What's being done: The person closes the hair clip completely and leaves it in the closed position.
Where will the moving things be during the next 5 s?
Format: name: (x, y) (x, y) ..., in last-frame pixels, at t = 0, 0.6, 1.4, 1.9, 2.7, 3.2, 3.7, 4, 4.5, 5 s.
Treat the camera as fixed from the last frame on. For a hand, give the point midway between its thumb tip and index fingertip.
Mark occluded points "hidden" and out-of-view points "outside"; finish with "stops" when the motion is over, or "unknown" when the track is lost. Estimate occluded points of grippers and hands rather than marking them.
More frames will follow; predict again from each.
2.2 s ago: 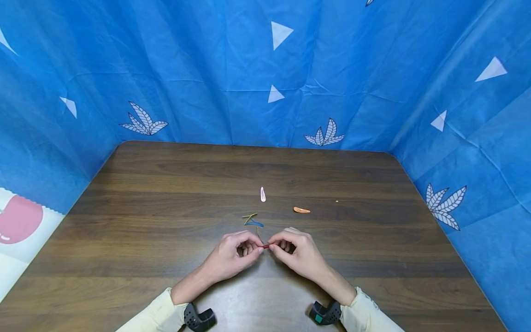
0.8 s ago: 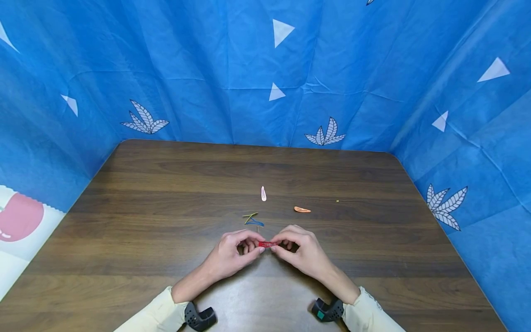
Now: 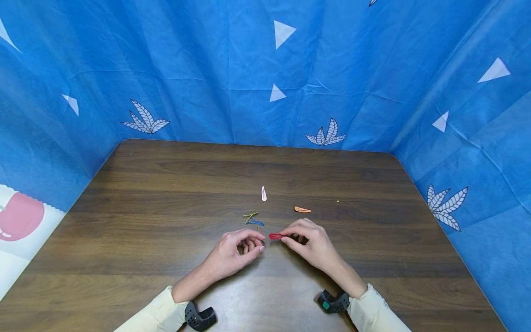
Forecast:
red snap hair clip: (277, 237) (288, 225) (299, 215) stops
right hand: (281, 240) (293, 229) (305, 220) (307, 220) (307, 219) (308, 219) (304, 220) (299, 222) (291, 226) (276, 235)

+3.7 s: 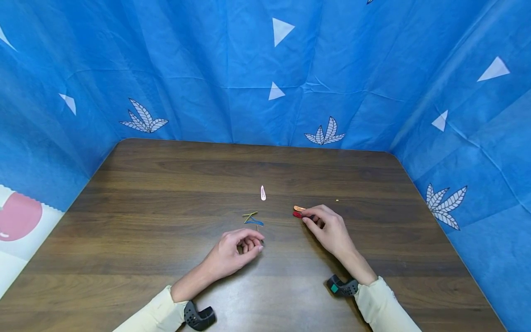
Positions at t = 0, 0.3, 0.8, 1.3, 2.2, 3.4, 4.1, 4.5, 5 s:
right hand: (303, 219) (298, 222) (290, 225) (275, 235) (262, 243) (267, 241) (275, 240) (278, 243) (279, 246)

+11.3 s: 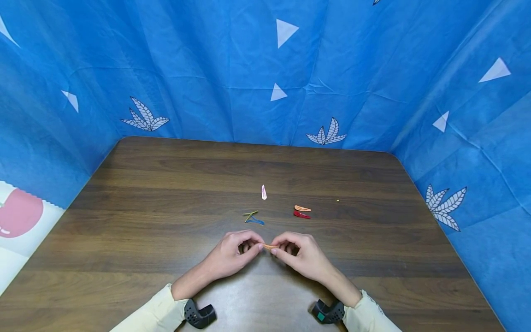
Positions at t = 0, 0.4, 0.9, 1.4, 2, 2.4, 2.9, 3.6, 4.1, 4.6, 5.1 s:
orange snap hair clip: (270, 246) (269, 246) (270, 247) (270, 247) (270, 245) (270, 244) (278, 239) (294, 227) (300, 221) stops
right hand: (271, 252) (273, 251) (272, 251) (271, 252) (272, 251) (273, 249) (280, 243) (296, 230) (303, 224) stops

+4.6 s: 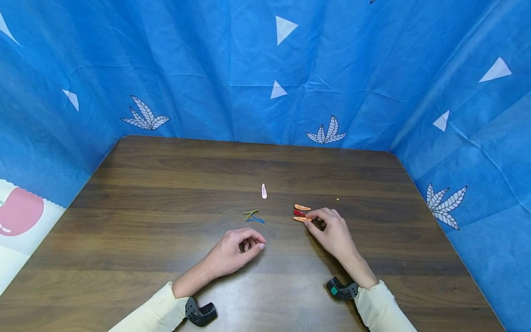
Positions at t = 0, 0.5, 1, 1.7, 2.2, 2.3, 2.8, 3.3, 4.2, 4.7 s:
right hand: (306, 222) (306, 222) (305, 221) (298, 223) (289, 225) (286, 226) (273, 226) (264, 224) (261, 222) (267, 225)

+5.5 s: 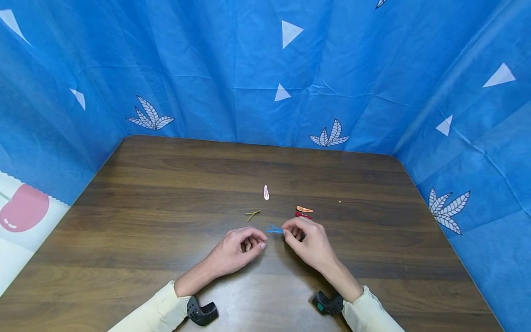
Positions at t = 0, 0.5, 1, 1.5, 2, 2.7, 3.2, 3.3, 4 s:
blue snap hair clip: (275, 231) (277, 238) (275, 243) (273, 243) stops
right hand: (284, 234) (286, 241) (281, 246) (279, 247) stops

